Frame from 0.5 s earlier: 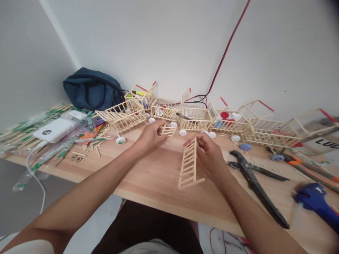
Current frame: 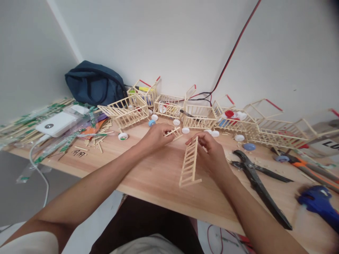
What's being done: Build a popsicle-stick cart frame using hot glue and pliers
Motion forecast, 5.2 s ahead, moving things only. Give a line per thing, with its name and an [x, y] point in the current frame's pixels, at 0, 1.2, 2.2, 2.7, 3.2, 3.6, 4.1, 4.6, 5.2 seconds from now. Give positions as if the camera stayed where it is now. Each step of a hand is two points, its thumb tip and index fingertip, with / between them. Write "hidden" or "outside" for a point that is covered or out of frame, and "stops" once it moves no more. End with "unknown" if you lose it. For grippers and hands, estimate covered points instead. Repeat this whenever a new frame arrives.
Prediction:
small wooden stick ladder panel: [173, 133] [179, 140] [180, 143] stops
long tapered wooden stick ladder panel: [190, 162] [186, 160] [185, 161] [186, 162] [189, 164] [189, 164] [188, 165] [180, 164] [183, 165]
left hand: [177, 134]/[177, 138] [176, 140]/[183, 135] [179, 142]/[190, 139] [183, 143]/[191, 140] [182, 142]/[190, 143] [183, 142]/[189, 144] [183, 142]/[189, 144] [184, 144]/[189, 143] [187, 144]/[186, 142]
right hand: [194, 142]/[193, 142] [191, 142]/[190, 143] [191, 145]/[188, 144] [190, 146]/[186, 146] [189, 148]/[184, 148] stops

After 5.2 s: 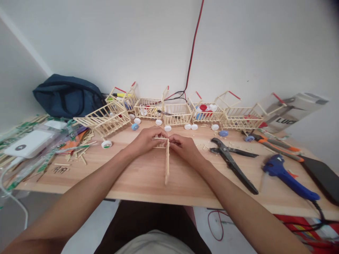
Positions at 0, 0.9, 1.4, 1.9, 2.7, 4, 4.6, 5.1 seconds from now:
small wooden stick ladder panel: [160, 143] [161, 142] [161, 142] [152, 144] [154, 143] [151, 132] [155, 133] [154, 135]
long tapered wooden stick ladder panel: [167, 161] [166, 161] [165, 160] [165, 157] [168, 160] [153, 163] stops
blue hot glue gun: [279, 169] [279, 169] [279, 169] [279, 169] [279, 169] [279, 169] [280, 168] [295, 145]
left hand: [167, 141]/[167, 139] [168, 141]/[170, 141] [167, 141]/[170, 140] [161, 138]/[160, 136] [162, 138]/[160, 134] [155, 126]/[152, 121] [159, 127]/[156, 122] [158, 129]/[157, 125]
right hand: [169, 144]/[167, 145] [170, 144]/[167, 145] [169, 144]/[167, 145] [172, 142]/[170, 142] [170, 143]/[169, 144] [166, 146]/[166, 145] [290, 179]/[292, 174] [279, 152]/[276, 153]

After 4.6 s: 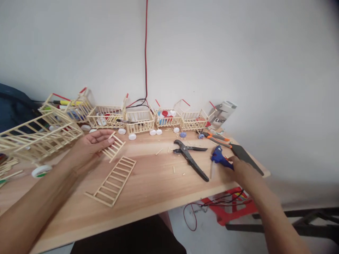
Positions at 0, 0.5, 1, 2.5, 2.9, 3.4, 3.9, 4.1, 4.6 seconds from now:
blue hot glue gun: [220, 157] [221, 139] [139, 131] [138, 140] [139, 140] stops
left hand: [116, 140]/[114, 134] [116, 142]/[115, 137] [113, 143]/[114, 139] [114, 142]/[111, 139] stops
right hand: [226, 164]/[227, 159] [215, 146]/[215, 147] [149, 138]/[145, 141] [145, 147]/[145, 155] [146, 148]/[146, 157] [146, 148]/[148, 158] stops

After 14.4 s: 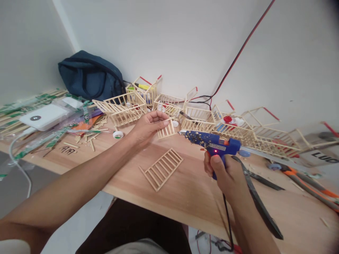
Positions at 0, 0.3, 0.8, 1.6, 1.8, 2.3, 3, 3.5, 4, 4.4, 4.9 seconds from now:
small wooden stick ladder panel: [165, 128] [165, 128] [165, 129] [165, 129] [165, 129] [165, 129] [169, 139] [167, 137] [165, 135] [165, 133] [166, 137]
blue hot glue gun: [217, 145] [216, 145] [216, 145] [216, 145] [216, 145] [221, 144] [219, 142] [226, 142] [309, 146] [214, 145] [245, 140]
left hand: [170, 123]/[167, 119] [170, 122]/[167, 118] [170, 123]/[167, 119] [171, 123]/[168, 120] [171, 124]/[168, 120] [170, 124]/[168, 120] [178, 134]/[173, 130] [175, 132]/[171, 128] [174, 130]/[171, 126] [174, 128]/[171, 124] [175, 132]/[172, 127]
right hand: [211, 156]/[210, 172] [211, 156]/[210, 171] [211, 155]/[211, 171] [212, 155]/[210, 170] [212, 155]/[211, 172] [220, 154]/[205, 160] [223, 149]/[206, 153] [230, 150]/[208, 152] [292, 161]/[251, 155] [208, 157]/[201, 161] [241, 155]/[211, 153]

